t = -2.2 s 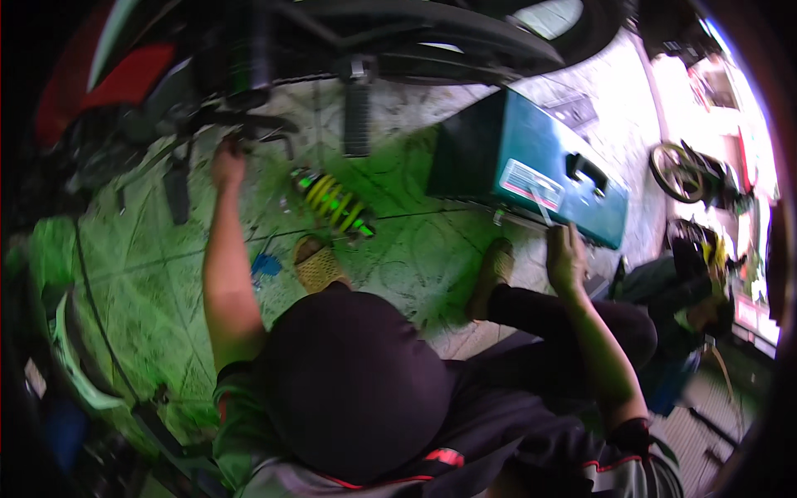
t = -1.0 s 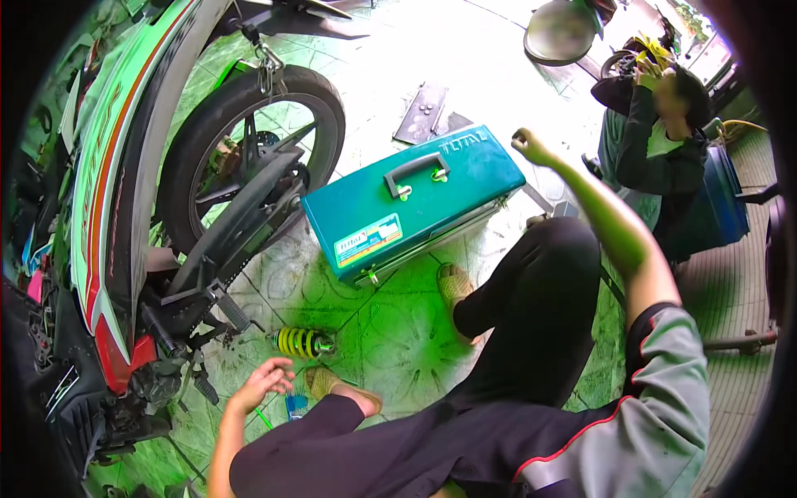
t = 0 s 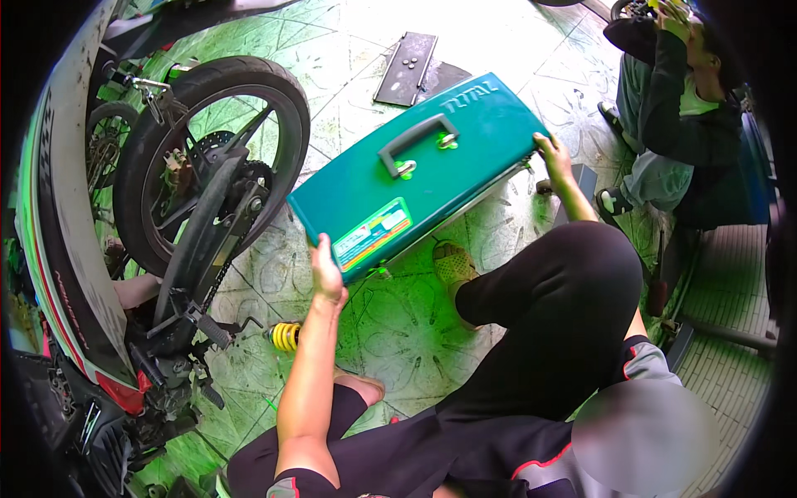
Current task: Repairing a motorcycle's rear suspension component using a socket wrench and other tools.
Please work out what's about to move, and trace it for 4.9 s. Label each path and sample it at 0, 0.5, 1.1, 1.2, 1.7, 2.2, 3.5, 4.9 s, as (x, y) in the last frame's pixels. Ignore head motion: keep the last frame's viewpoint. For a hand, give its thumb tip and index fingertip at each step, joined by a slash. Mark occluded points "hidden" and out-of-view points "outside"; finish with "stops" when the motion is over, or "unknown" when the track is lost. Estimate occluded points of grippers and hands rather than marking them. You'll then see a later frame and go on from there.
teal metal toolbox: (417, 177) (457, 161) (448, 148) (449, 133) (436, 120) stops
left hand: (319, 233)/(329, 219) (355, 169)/(358, 158) (288, 137)/(299, 148) (275, 123)/(292, 128) (346, 344)/(347, 334) (314, 433)/(314, 410) (277, 408)/(278, 395) (363, 353)/(358, 342)
right hand: (537, 135)/(533, 131) (579, 145)/(584, 144) (589, 98)/(586, 93) (580, 68)/(582, 61) (537, 61)/(546, 51) (457, 142)/(457, 127) (469, 138)/(480, 125) (463, 136)/(478, 128)

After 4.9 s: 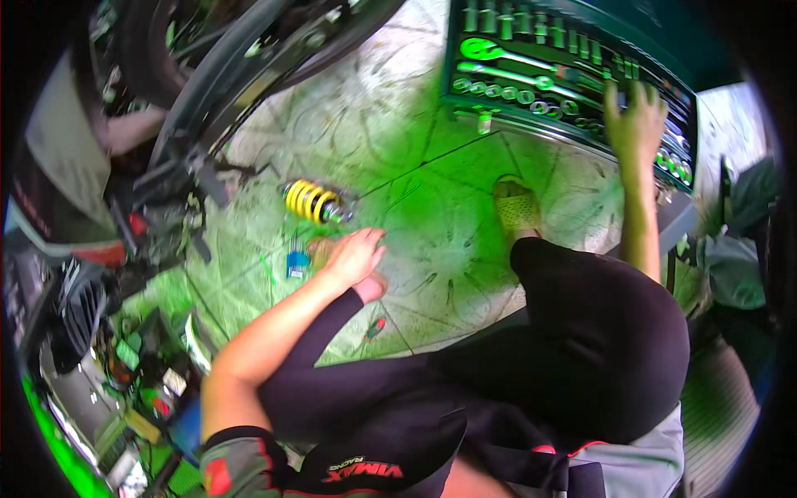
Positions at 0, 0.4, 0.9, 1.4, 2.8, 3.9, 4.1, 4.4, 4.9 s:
L-shaped hex key: hidden hidden (547, 24) (550, 25) (500, 62) (504, 71) (511, 74) stops
sliding T-handle bar: (640, 82) (640, 82) (640, 82) (640, 82) (631, 82) (636, 67) stops
chrome socket extension bar: (590, 73) (590, 73) (590, 73) (590, 73) (590, 73) (576, 53) (574, 49) hidden hidden
left hand: (384, 248)/(383, 234) (406, 205)/(401, 191) (601, 44)/(602, 45) (595, 31)/(593, 33) (537, 52)/(533, 55) stops
right hand: (615, 86)/(633, 90) (607, 121)/(617, 124) (614, 117)/(626, 117) (616, 119)/(629, 118) (639, 99)/(647, 89) (628, 60)/(629, 57) (593, 59)/(589, 39) (593, 62)/(571, 38) (583, 61)/(568, 43)

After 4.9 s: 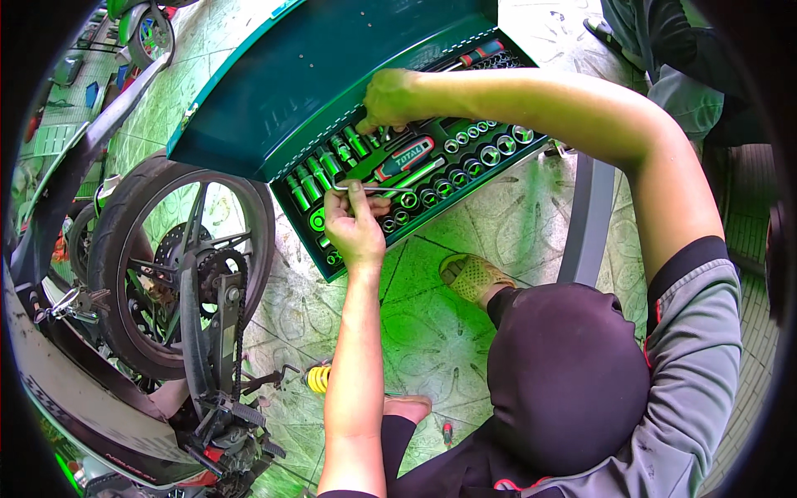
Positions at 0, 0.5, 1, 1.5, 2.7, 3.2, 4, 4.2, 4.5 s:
L-shaped hex key: (371, 189) (362, 190) (363, 181) (380, 157) hidden hidden hidden hidden hidden
sliding T-handle bar: (421, 93) (419, 95) (490, 255) (461, 255) (246, 491) (247, 477) (249, 460) (262, 471) (285, 483)
chrome socket extension bar: hidden hidden (481, 248) (454, 261) outside outside (283, 477) (288, 484) hidden
small chrome socket: hidden hidden (491, 251) hidden hidden outside hidden hidden hidden
left hand: (353, 183)/(358, 184) (333, 187)/(345, 187) (353, 203)/(344, 202) (462, 283)/(447, 270) outside (250, 484)/(275, 496) (252, 476)/(262, 469) (266, 486)/(272, 478) outside/(296, 492)
right hand: (397, 131)/(376, 128) (415, 121)/(414, 127) (475, 234)/(460, 235) (451, 255)/(442, 249) outside/(275, 482) outside (298, 477)/(318, 458) (303, 488)/(323, 469) (314, 497)/(336, 480)

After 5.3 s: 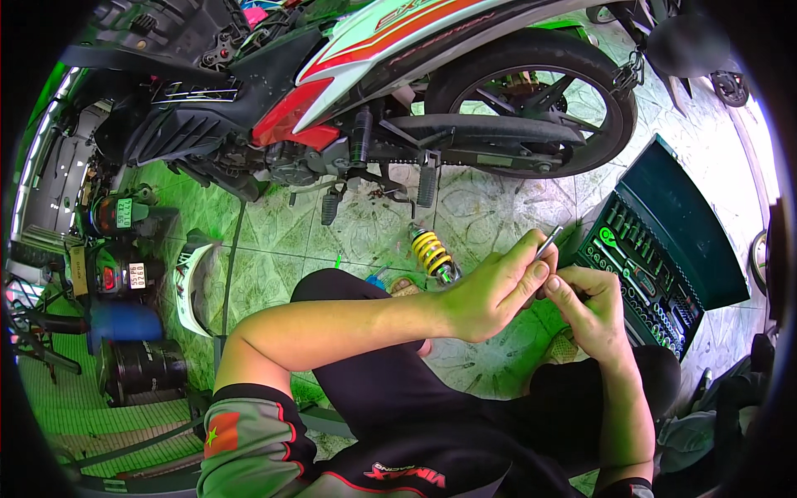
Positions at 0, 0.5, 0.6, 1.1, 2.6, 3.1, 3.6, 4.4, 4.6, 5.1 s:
sliding T-handle bar: (540, 250) (520, 239) (512, 237) (497, 251) (499, 289) (493, 193) (504, 197) (522, 203) (526, 203) (519, 214)
chrome socket extension bar: hidden (551, 256) (558, 248) (553, 242) (547, 272) (508, 172) (522, 169) (521, 175) (526, 178) (532, 180)
small chrome socket: hidden (583, 271) (595, 258) (577, 256) (584, 258) (523, 152) (524, 152) (520, 157) (525, 159) (529, 161)
left hand: (548, 268)/(546, 273) (542, 236)/(539, 244) (542, 235)/(537, 242) (537, 246)/(537, 244) (524, 291)/(542, 280) (499, 192)/(498, 178) (528, 203)/(527, 185) (537, 198)/(534, 206) (537, 204)/(533, 207) (536, 202)/(542, 199)
right hand: (546, 281)/(548, 292) (583, 237)/(566, 249) (606, 231)/(586, 238) (565, 259)/(574, 225) (572, 237)/(580, 252) (545, 261)/(552, 248) (542, 255)/(552, 243) (546, 195)/(534, 196) (525, 191)/(517, 192) (522, 188)/(527, 202)

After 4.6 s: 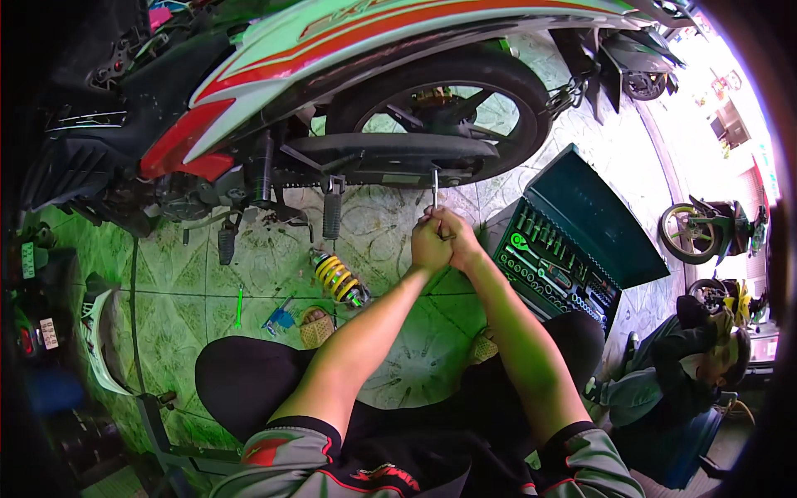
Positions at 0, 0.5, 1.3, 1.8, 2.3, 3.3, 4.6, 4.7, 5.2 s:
sliding T-handle bar: (436, 219) (430, 230) (420, 249) hidden hidden hidden hidden (277, 246) (271, 247)
chrome socket extension bar: (436, 194) (440, 195) (423, 215) (270, 206) (278, 197) (268, 218) stops
left hand: (448, 218)/(443, 222) (447, 216)/(452, 213) (419, 249)/(432, 248) (273, 224)/(278, 221) (278, 215)/(278, 216) (250, 226)/(286, 205) (288, 193)/(268, 191) (283, 193)/(269, 192) (279, 187)/(273, 190)
right hand: (436, 208)/(426, 210) (431, 204)/(435, 216) (420, 228)/(423, 234) (404, 280)/(406, 261) (410, 278)/(417, 257) (306, 211)/(305, 202) (272, 211)/(276, 213) (272, 215)/(275, 217) (264, 223)/(268, 220)

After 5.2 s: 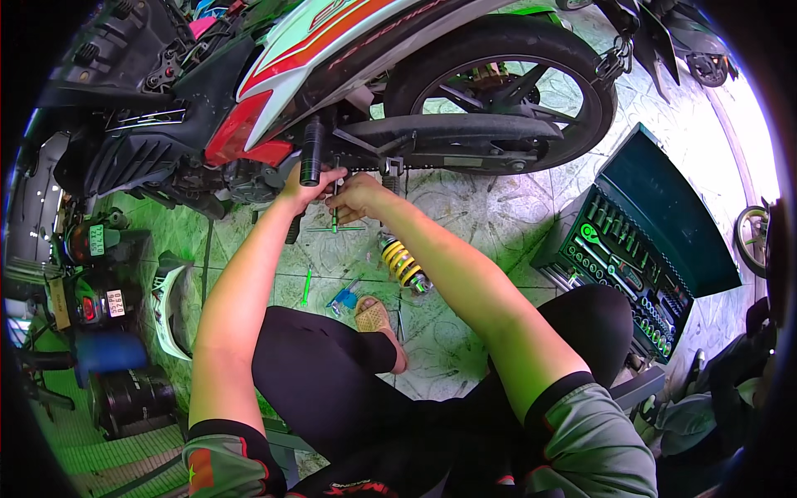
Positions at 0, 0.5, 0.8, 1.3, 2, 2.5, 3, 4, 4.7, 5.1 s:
sliding T-handle bar: (335, 228) (336, 229) (334, 229) (343, 227) (340, 226) (337, 226) (353, 228) (352, 219) (348, 221) (341, 227)
chrome socket extension bar: (335, 205) (337, 202) (335, 206) (342, 200) (341, 201) (337, 202) (350, 197) (349, 201) stops
left hand: (344, 172)/(338, 174) (341, 171)/(342, 176) (341, 169)/(342, 176) (347, 167)/(341, 175) (345, 168)/(348, 174) (345, 169)/(344, 177) (353, 167)/(353, 174) (357, 181)/(347, 181) (350, 183)/(341, 186) (355, 181)/(351, 186)
right hand: (328, 205)/(332, 202) (330, 202)/(331, 204) (332, 201)/(332, 201) (331, 198)/(334, 199) (335, 203)/(332, 202) (328, 201)/(330, 199) (336, 216)/(345, 224) (343, 205)/(341, 216) (335, 213)/(335, 214) (338, 209)/(334, 209)

